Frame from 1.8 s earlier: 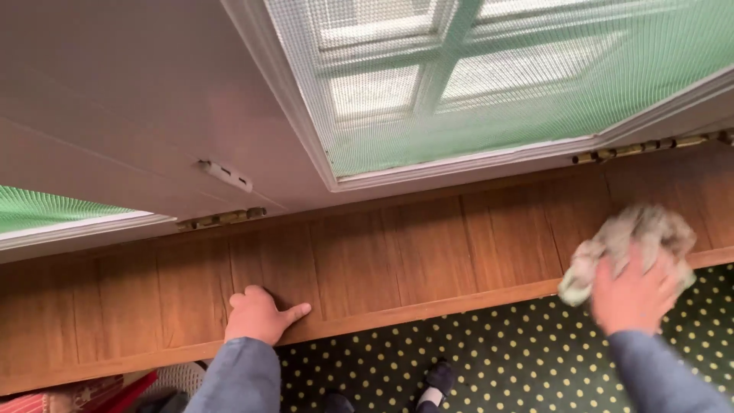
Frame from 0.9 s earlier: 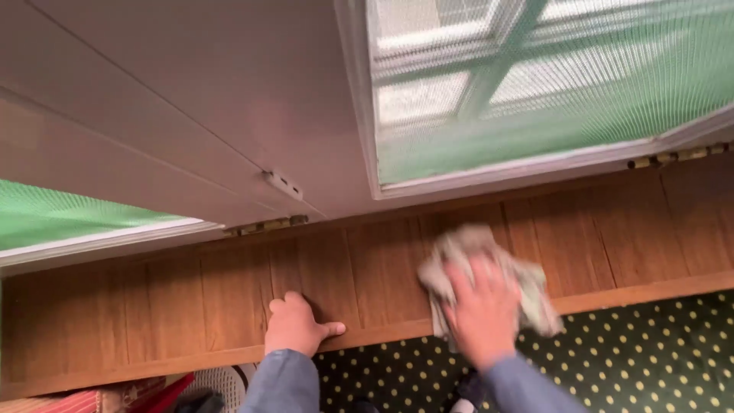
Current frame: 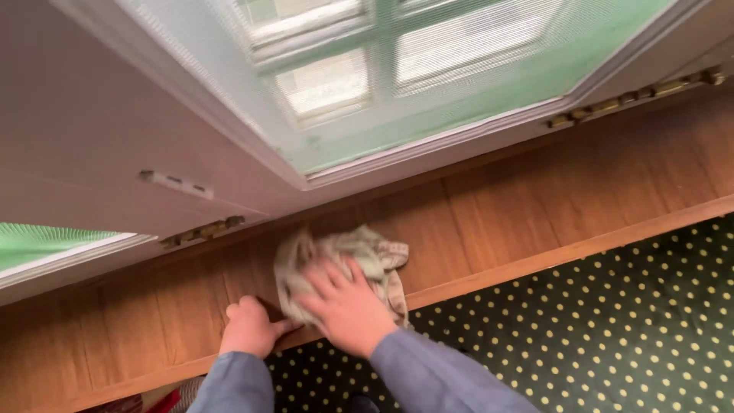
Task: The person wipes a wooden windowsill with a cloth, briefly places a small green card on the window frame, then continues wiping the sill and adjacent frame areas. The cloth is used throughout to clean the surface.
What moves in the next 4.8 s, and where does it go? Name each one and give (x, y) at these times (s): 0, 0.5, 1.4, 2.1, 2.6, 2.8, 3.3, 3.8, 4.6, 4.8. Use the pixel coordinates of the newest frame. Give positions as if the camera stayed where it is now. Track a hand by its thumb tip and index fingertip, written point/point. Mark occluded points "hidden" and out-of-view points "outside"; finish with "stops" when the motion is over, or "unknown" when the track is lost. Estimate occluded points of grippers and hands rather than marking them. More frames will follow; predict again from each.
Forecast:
beige cleaning cloth: (342, 273) (644, 209) outside (546, 174) (628, 178) (487, 233) (731, 175) (496, 247) (665, 241) (601, 205)
left hand: (300, 322)/(255, 310) (418, 269)/(377, 219) (430, 268)/(390, 202) (428, 273)/(388, 208) (431, 269)/(392, 202) (415, 267)/(397, 202) (431, 278)/(395, 201) (419, 275)/(393, 202) (433, 275)/(397, 199) (435, 274)/(396, 199)
right hand: (314, 322)/(293, 292) (618, 228)/(612, 194) (703, 152)/(716, 118) (533, 212)/(512, 182) (579, 198)/(581, 178) (456, 279)/(439, 246) (685, 215)/(688, 200) (494, 304)/(480, 274) outside/(709, 192) outside

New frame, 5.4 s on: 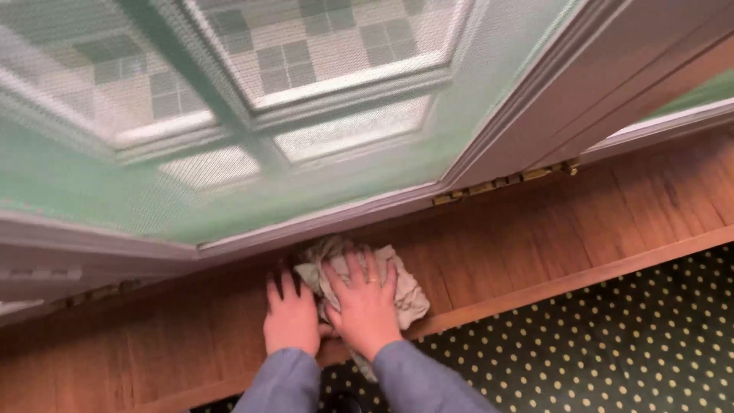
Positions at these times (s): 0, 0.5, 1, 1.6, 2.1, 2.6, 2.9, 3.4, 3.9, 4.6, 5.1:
beige cleaning cloth: (365, 289) (590, 229) (403, 303) (455, 269) (532, 295) (412, 277) (448, 315) (409, 272) (496, 265) (584, 263) (661, 224)
left hand: (331, 334)/(299, 273) (340, 337)/(305, 260) (333, 337)/(303, 258) (335, 339)/(299, 262) (340, 335)/(305, 257) (338, 336)/(303, 257) (339, 335)/(305, 257) (336, 334)/(305, 258) (373, 304)/(341, 255) (434, 305)/(398, 233) (450, 302)/(410, 227)
right hand: (326, 303)/(323, 265) (571, 233)/(581, 200) (397, 340)/(385, 325) (407, 261)/(421, 251) (529, 294)/(565, 268) (363, 275)/(389, 250) (464, 319)/(459, 306) (355, 257)/(377, 247) (474, 294)/(461, 278) (557, 278)/(554, 262) (640, 223)/(615, 206)

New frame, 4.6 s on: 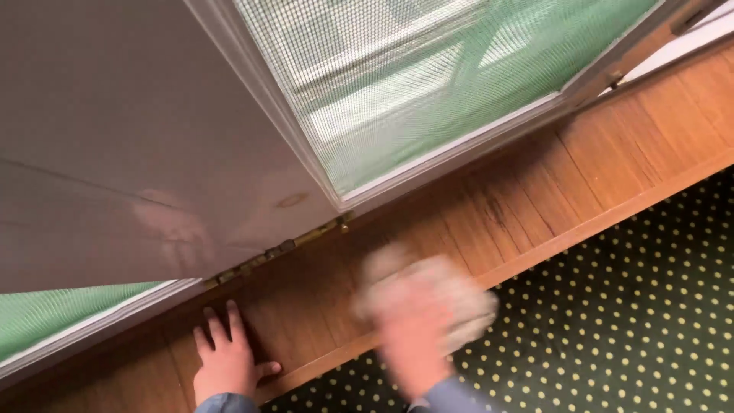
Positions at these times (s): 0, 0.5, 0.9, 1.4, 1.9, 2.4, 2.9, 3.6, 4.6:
beige cleaning cloth: (429, 298) (477, 258) (393, 276) (424, 252) (391, 273) (432, 249) (358, 330) (529, 238) (476, 228)
right hand: (402, 320)/(401, 301) (457, 259)/(437, 242) (346, 285)/(344, 260) (401, 258)/(384, 251) (343, 280)/(344, 259) (401, 259)/(387, 240) (346, 360)/(338, 328) (498, 233)/(515, 207) (445, 215)/(482, 190)

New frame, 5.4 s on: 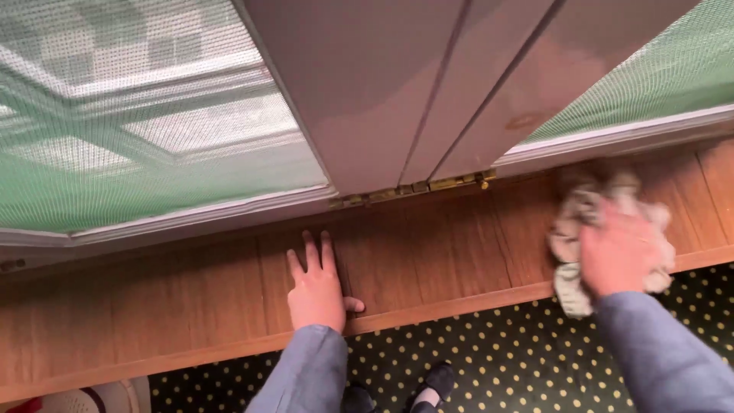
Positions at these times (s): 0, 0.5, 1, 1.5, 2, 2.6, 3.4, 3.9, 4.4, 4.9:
beige cleaning cloth: (608, 239) (397, 301) (638, 248) (390, 274) (591, 218) (470, 267) (243, 307) (348, 301) (592, 256) (614, 249)
left hand: (363, 309)/(321, 232) (319, 285)/(324, 233) (361, 310)/(321, 234) (332, 286)/(320, 238) (362, 310)/(323, 232) (366, 305)/(328, 242) (206, 377)/(179, 339) (291, 333)/(270, 294) (496, 303)/(486, 267) (476, 275)/(460, 243)
right hand: (586, 228)/(590, 214) (376, 335)/(377, 314) (617, 267)/(608, 237) (360, 297)/(348, 277) (570, 206)/(569, 187) (439, 275)/(447, 243) (228, 343)/(205, 317) (355, 333)/(318, 313) (582, 294)/(549, 262) (596, 264)/(589, 233)

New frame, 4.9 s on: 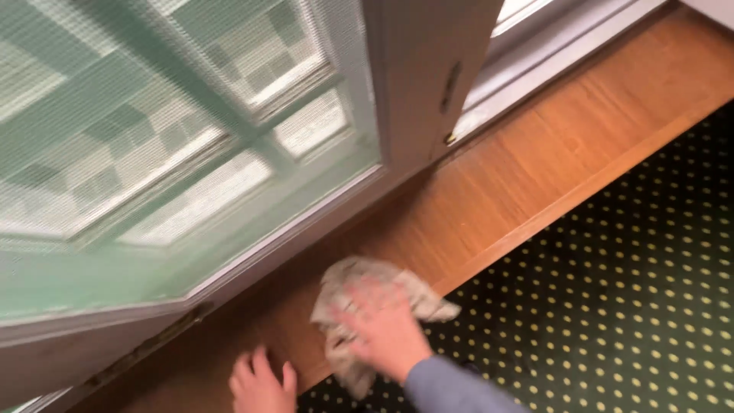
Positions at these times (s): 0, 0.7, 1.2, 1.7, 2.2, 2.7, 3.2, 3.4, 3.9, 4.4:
beige cleaning cloth: (369, 312) (390, 299) (452, 241) (423, 255) (380, 277) (541, 172) (400, 250) (349, 284) (359, 327) (381, 276)
left hand: (291, 367)/(264, 345) (314, 352)/(264, 304) (312, 355)/(263, 305) (313, 360)/(264, 305) (312, 359)/(263, 311) (314, 358)/(266, 306) stops
right hand: (353, 336)/(341, 307) (377, 313)/(376, 289) (437, 226)/(440, 205) (353, 265)/(375, 227) (352, 284)/(342, 260) (520, 154)/(523, 127) (348, 250)/(378, 218) (293, 291)/(317, 255) (354, 365)/(333, 336) (359, 275)/(340, 249)

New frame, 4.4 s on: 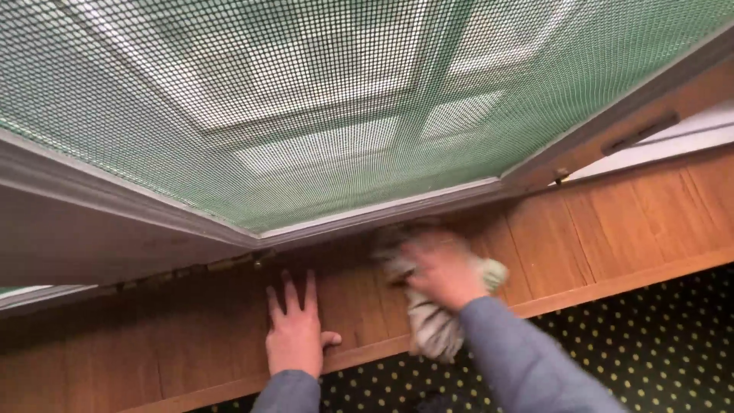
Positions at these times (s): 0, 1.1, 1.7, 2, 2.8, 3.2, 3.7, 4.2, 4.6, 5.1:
beige cleaning cloth: (436, 287) (399, 313) (609, 277) (485, 311) (433, 287) (424, 331) (413, 331) (412, 321) (429, 297) (443, 307)
right hand: (412, 278)/(403, 246) (385, 347)/(383, 306) (578, 275)/(605, 269) (462, 320)/(475, 288) (410, 285)/(413, 249) (408, 364)/(403, 325) (400, 365)/(391, 326) (403, 320)/(391, 284) (405, 292)/(402, 258) (440, 321)/(429, 294)

